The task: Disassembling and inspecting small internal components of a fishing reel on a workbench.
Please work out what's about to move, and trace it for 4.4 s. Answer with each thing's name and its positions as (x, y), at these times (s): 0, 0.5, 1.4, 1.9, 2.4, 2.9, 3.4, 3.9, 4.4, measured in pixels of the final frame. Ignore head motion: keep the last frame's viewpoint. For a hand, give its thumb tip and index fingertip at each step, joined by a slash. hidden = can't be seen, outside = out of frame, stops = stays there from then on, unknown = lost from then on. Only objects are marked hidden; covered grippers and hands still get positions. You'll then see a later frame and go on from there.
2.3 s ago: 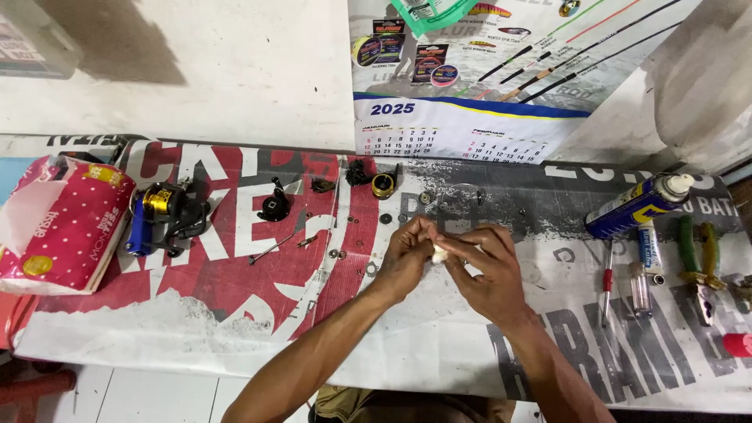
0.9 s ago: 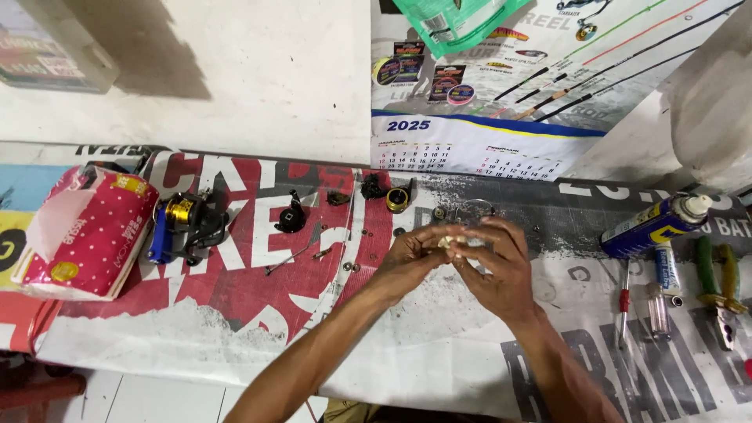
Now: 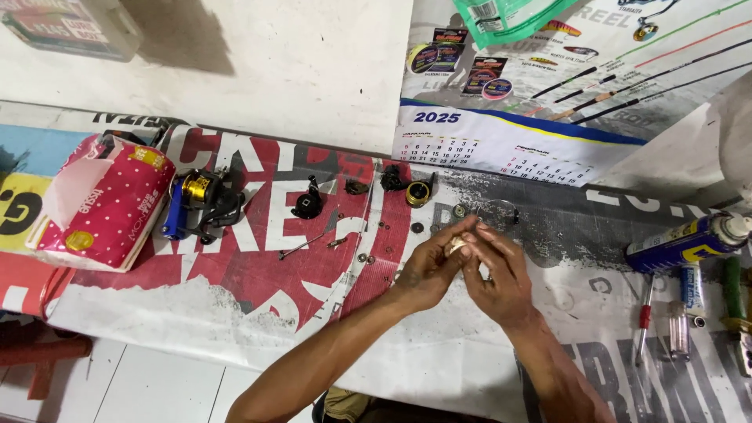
crumpled white tissue wad: (455, 246) (442, 253) (420, 257) hidden hidden hidden hidden hidden hidden
small brass pinion shaft: (337, 243) (337, 243) hidden hidden (441, 216) (445, 217) stops
left hand: (470, 249)/(474, 212) (435, 234)/(453, 250) (443, 248)/(452, 240) (349, 184)/(359, 164) (427, 213)/(439, 231) (430, 220)/(439, 220) (431, 223)/(439, 223) (441, 228)/(442, 224) (439, 229)/(439, 225)
right hand: (470, 249)/(469, 238) (467, 240)/(468, 224) (339, 247)/(333, 249) (418, 210)/(400, 192) (454, 221)/(447, 209) (456, 220)/(449, 208) (458, 216)/(449, 203) (465, 212)/(456, 208) (460, 220)/(452, 210)

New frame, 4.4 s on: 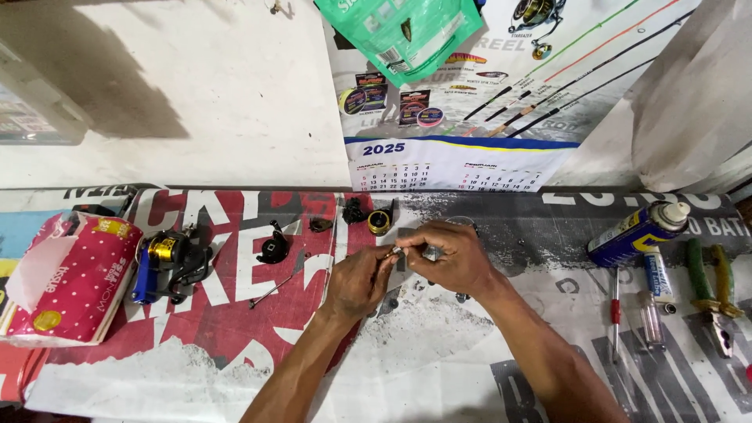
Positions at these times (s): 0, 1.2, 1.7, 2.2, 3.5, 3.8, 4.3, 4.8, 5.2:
left hand: (392, 259)/(392, 255) (390, 258)/(390, 254) (394, 263)/(392, 264) (394, 263)/(395, 260) (389, 258)/(389, 252) (385, 257)/(384, 251) (387, 243)/(393, 245) (382, 251)/(395, 251) (400, 259)/(397, 243)

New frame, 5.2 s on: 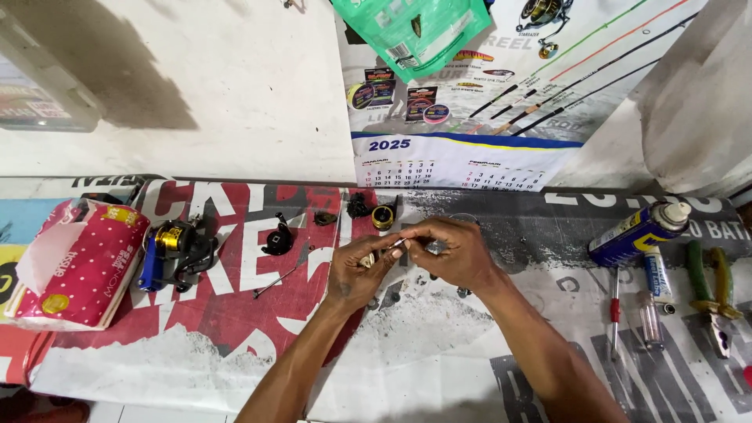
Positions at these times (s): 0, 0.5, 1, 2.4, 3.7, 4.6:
crumpled white tissue wad: (368, 260) (370, 259) (368, 257) (362, 257) (391, 244) (428, 238)
small brass pinion shaft: (397, 243) (399, 242) (398, 240) (395, 237) (380, 222) (416, 240)
left hand: (403, 252)/(400, 236) (379, 271)/(394, 240) (398, 250)/(396, 235) (394, 244)/(391, 237) (375, 216)/(388, 206) (417, 244)/(405, 254)
right hand: (409, 241)/(402, 231) (412, 237)/(406, 233) (408, 238)/(403, 232) (408, 239)/(402, 231) (395, 250)/(386, 223) (427, 243)/(416, 237)

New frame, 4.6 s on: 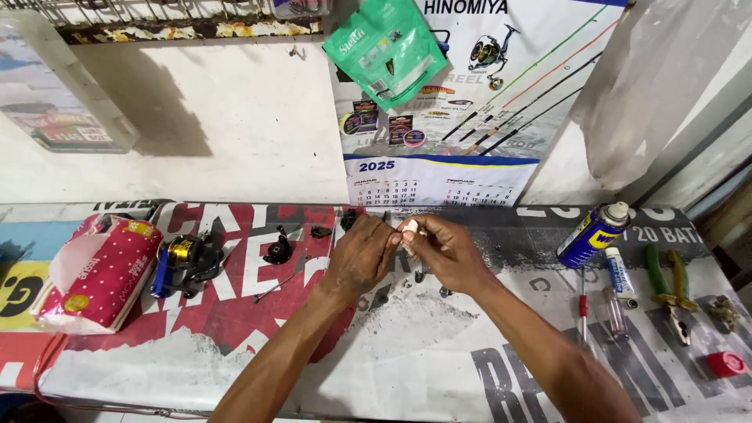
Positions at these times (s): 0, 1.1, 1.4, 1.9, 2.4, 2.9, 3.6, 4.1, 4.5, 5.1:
crumpled white tissue wad: (409, 231) (407, 237) (410, 239) (377, 241) hidden hidden hidden hidden hidden hidden
small brass pinion shaft: (398, 233) (396, 237) (380, 234) (372, 228) (385, 231) (376, 228) (268, 204) (291, 204) (294, 205) (302, 205)
left hand: (399, 235)/(390, 247) (397, 237)/(386, 254) (367, 233)/(382, 255) (362, 222)/(381, 237) (392, 238)/(390, 230) (375, 235)/(378, 219) (262, 213)/(264, 205) (286, 213)/(288, 201) (289, 213)/(292, 202) (296, 213)/(300, 203)
right hand: (407, 235)/(399, 232) (410, 241)/(401, 234) (408, 244)/(405, 232) (394, 257)/(388, 242) (397, 225)/(385, 213) (389, 219)/(375, 209) (358, 276)/(346, 270) (333, 299)/(333, 290) (334, 286)/(332, 281) (343, 298)/(344, 292)

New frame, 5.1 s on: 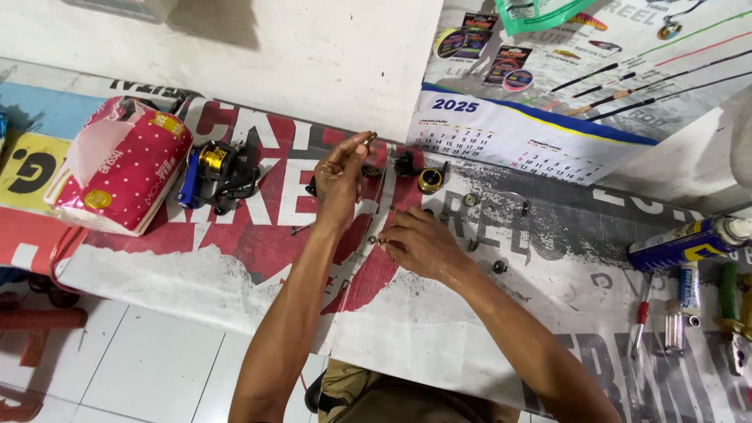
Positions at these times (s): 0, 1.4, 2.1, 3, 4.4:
small brass pinion shaft: (369, 139) (455, 169) (513, 159) (504, 156) (504, 157)
small silver ball bearing: (372, 240) (463, 170) (524, 159) (512, 155) (512, 157)
left hand: (362, 147)/(366, 136) (447, 177)/(453, 165) (506, 163)/(511, 155) (505, 158)/(498, 154) (505, 158)/(501, 152)
right hand: (386, 249)/(387, 242) (471, 177)/(463, 161) (510, 165)/(526, 139) (504, 166)/(518, 135) (501, 161)/(510, 149)

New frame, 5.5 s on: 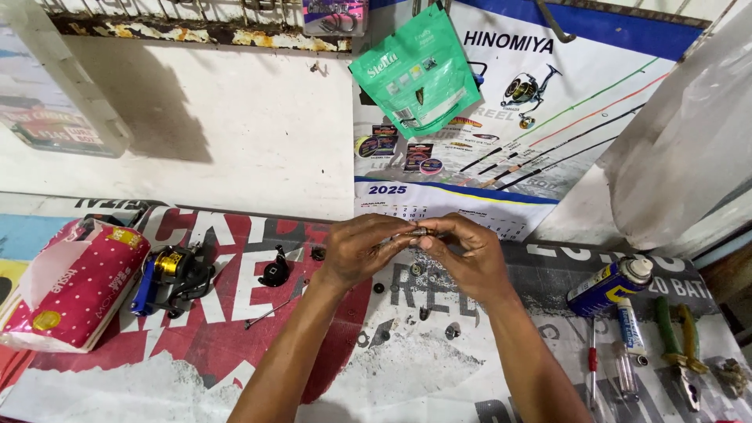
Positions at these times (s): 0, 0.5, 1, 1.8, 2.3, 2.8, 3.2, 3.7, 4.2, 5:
right hand: (420, 242)/(417, 225) (430, 236)/(425, 224) (424, 239)/(421, 222) (420, 239)/(416, 221) (422, 238)/(418, 222) (423, 239)/(420, 222) (427, 236)/(422, 220) (428, 237)/(424, 221) (427, 242)/(419, 226) (436, 237)/(428, 222)

